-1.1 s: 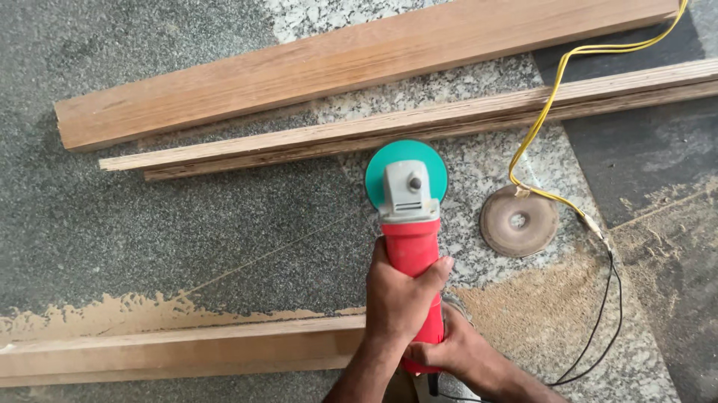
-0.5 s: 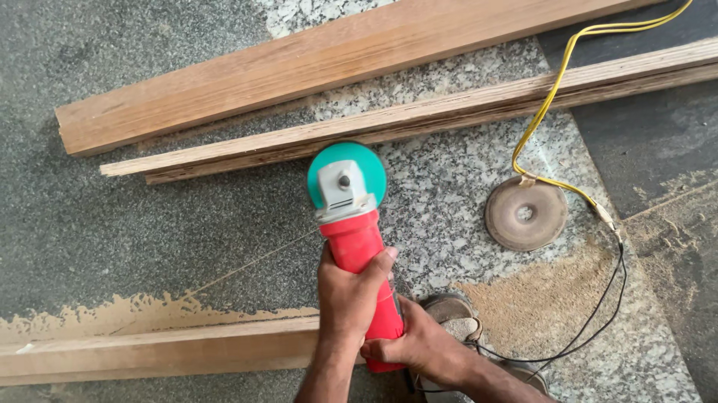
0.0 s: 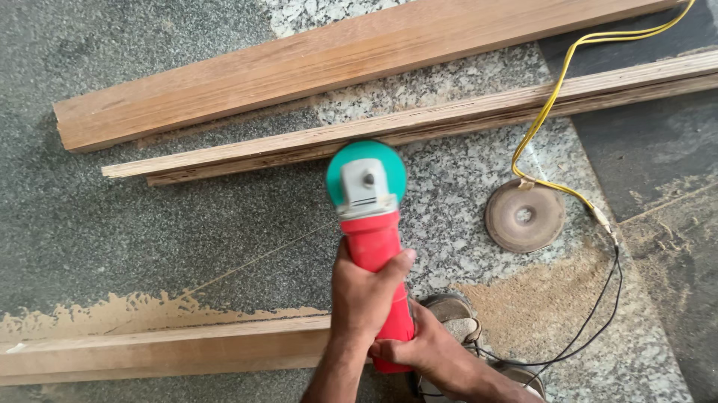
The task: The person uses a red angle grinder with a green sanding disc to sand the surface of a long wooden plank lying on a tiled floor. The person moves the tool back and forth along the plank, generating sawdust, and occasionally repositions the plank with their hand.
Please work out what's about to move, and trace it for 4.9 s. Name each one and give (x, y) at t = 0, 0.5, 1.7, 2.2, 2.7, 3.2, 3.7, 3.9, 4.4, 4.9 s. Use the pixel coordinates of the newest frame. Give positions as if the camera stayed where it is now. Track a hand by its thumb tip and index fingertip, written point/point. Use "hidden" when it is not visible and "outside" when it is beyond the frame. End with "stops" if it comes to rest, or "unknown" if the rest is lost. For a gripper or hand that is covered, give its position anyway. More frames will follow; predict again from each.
red angle grinder with green disc: (372, 241) (370, 245) (344, 240) (323, 244) (263, 253) (344, 247) (370, 239) (351, 242) (287, 248) (368, 240)
left hand: (411, 254)/(386, 238) (407, 262)/(380, 236) (375, 255)/(359, 241) (357, 259)/(338, 242) (296, 262)/(279, 246) (372, 265)/(355, 247) (398, 259)/(375, 240) (382, 260)/(363, 246) (321, 258)/(307, 245) (397, 257)/(375, 239)
right hand: (379, 349)/(375, 317) (484, 220)/(464, 203) (514, 50)/(517, 7) (513, 46)/outside (518, 49)/(527, 12) (520, 50)/(522, 11) (516, 50)/(523, 8) (520, 52)/(526, 9) (518, 52)/(529, 19) (523, 46)/(537, 10)

